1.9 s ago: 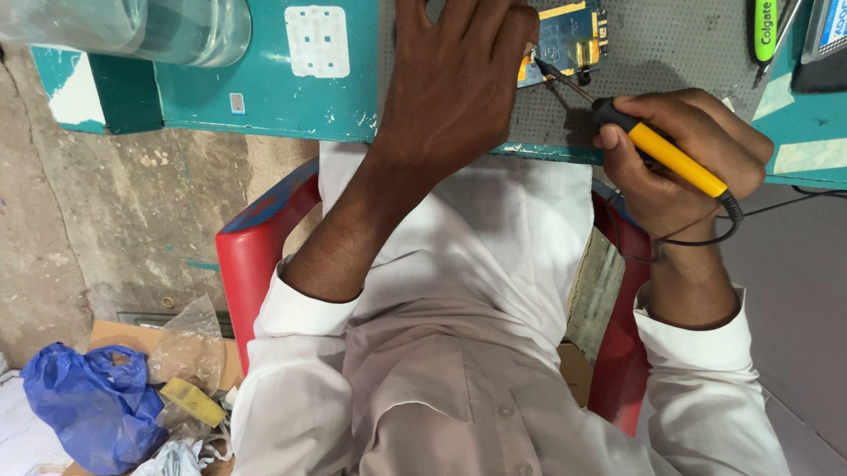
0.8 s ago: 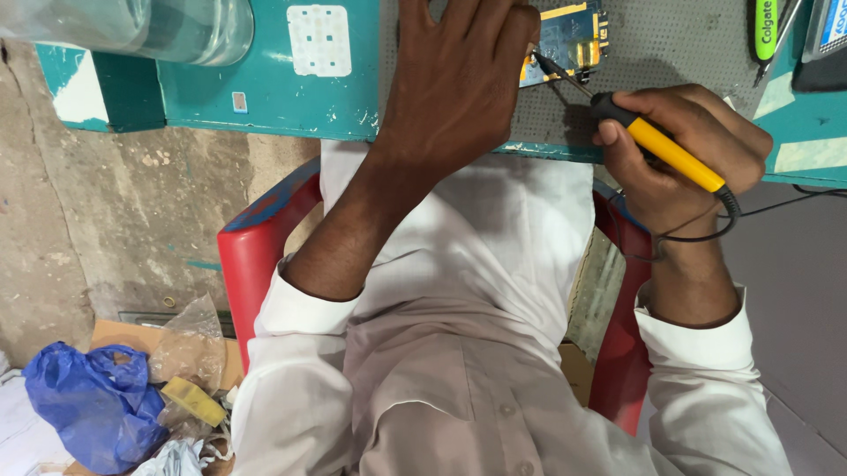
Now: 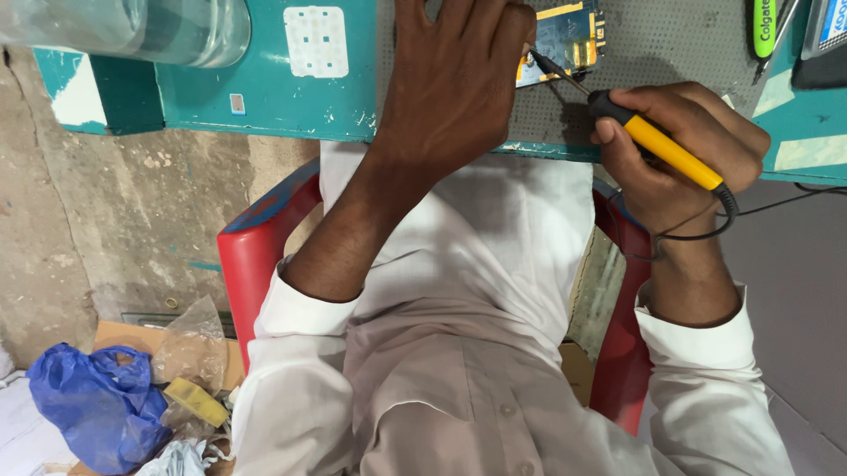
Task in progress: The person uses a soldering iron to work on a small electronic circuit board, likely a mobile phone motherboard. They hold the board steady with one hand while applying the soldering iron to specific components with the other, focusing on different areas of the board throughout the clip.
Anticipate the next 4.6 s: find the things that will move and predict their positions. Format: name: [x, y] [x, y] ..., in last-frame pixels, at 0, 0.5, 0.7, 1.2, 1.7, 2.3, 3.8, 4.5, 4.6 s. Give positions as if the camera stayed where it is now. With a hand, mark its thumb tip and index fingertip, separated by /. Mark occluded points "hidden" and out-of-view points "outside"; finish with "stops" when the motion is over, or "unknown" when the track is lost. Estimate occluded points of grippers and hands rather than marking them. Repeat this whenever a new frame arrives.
yellow and black soldering iron: [639, 128] [639, 129] [636, 130] [634, 133] [635, 135] [635, 136] [644, 142] [670, 140] [670, 140]
blue phone circuit board: [551, 44] [550, 48] [548, 51] [546, 54] [546, 53] [546, 53] [541, 58] [538, 49] [536, 45]
white phone display panel with orange ribbon: hidden hidden hidden hidden hidden hidden [503, 83] [482, 71] [482, 69]
left hand: [506, 50]/[509, 38] [508, 55]/[515, 35] [511, 52]/[511, 46] [501, 58]/[505, 50] [503, 54]/[505, 47] [498, 50]/[502, 48] [496, 57]/[512, 25] [489, 112]/[489, 45] [489, 108]/[493, 47]
right hand: [604, 113]/[624, 97] [603, 114]/[625, 99] [603, 117]/[626, 99] [599, 119]/[623, 101] [597, 122]/[620, 105] [594, 120]/[622, 107] [604, 126]/[630, 107] [631, 122]/[654, 107] [631, 120]/[654, 106]

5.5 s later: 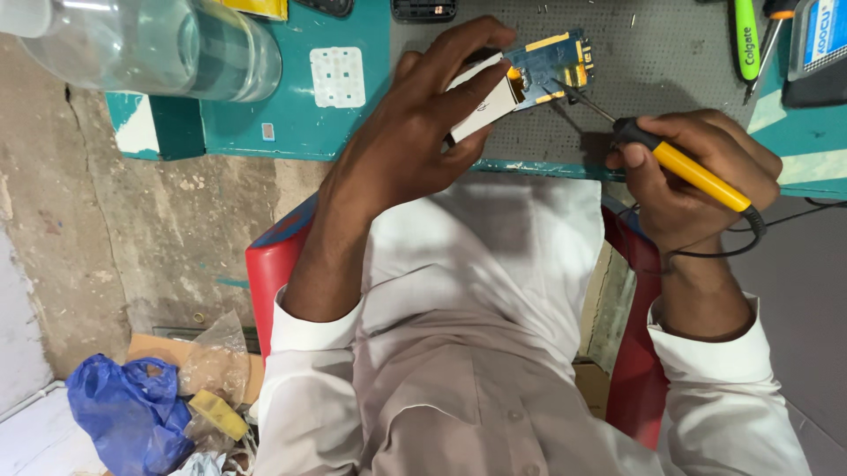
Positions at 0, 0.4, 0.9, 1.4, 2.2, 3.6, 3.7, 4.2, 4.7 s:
yellow and black soldering iron: [667, 155] [664, 155] [663, 155] [662, 155] [668, 155] [637, 155] stops
blue phone circuit board: [540, 71] [537, 61] [535, 58] [535, 52] [531, 50] [530, 81] [531, 82] [536, 80] [539, 79]
white phone display panel with orange ribbon: [483, 103] [487, 102] [479, 100] [483, 87] [483, 88] [480, 84] [480, 83] [489, 90] [493, 96]
left hand: [485, 134]/[506, 74] [502, 130]/[500, 70] [459, 144]/[499, 82] [452, 124]/[491, 80] [457, 94]/[477, 84] [478, 121]/[481, 114] [477, 123]/[475, 115] [473, 135]/[484, 117] [474, 136]/[488, 117]
right hand: [625, 135]/[647, 123] [621, 138]/[643, 122] [620, 137]/[646, 120] [619, 135]/[642, 122] [625, 136]/[646, 121] [603, 132]/[620, 119] [603, 132]/[621, 120] [600, 142]/[622, 127] [597, 142]/[618, 124]

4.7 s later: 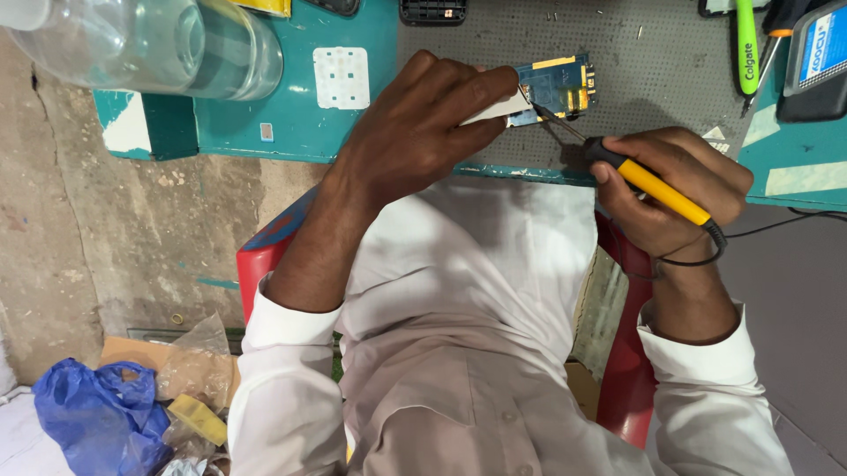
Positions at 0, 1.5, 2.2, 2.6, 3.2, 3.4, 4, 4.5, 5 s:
white phone display panel with orange ribbon: [495, 106] [493, 98] [495, 97] [495, 99] [494, 99] [492, 99] [494, 99] [498, 98] [495, 85]
left hand: [476, 145]/[490, 126] [476, 131]/[503, 104] [477, 135]/[494, 113] [477, 131]/[499, 107] [479, 129]/[500, 106] [479, 130]/[502, 105] [479, 127]/[504, 102] [480, 136]/[504, 105] [475, 124]/[514, 80]

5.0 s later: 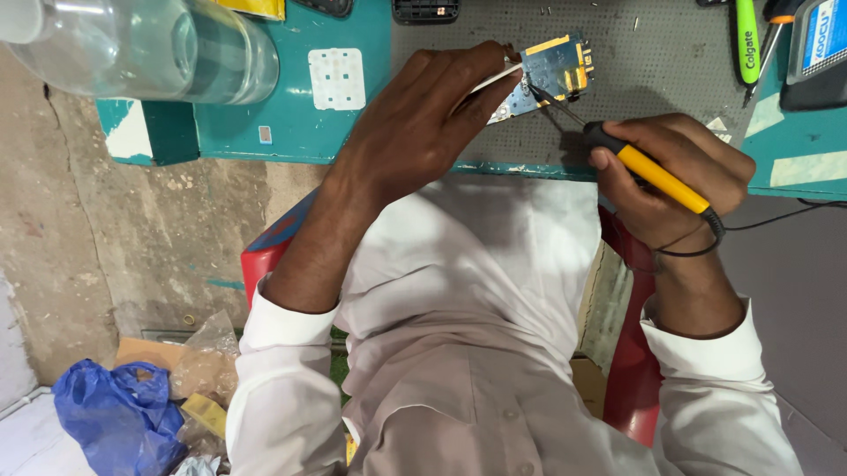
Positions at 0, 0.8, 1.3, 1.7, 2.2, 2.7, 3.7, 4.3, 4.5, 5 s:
yellow and black soldering iron: [631, 156] [648, 155] [653, 154] [655, 154] [660, 157] [663, 162] stops
white phone display panel with orange ribbon: [494, 79] [471, 102] [462, 96] [462, 96] [449, 34] outside outside stops
left hand: [475, 120]/[512, 74] [472, 128]/[495, 100] [470, 125]/[479, 112] [471, 127]/[474, 111] [464, 70]/[485, 40] outside outside outside outside outside
right hand: [594, 136]/[617, 122] [614, 130]/[637, 116] [618, 132]/[641, 117] [619, 131]/[642, 113] [628, 132]/[650, 114] [628, 140]/[655, 123] [634, 141]/[663, 123] [632, 143]/[661, 122] stops

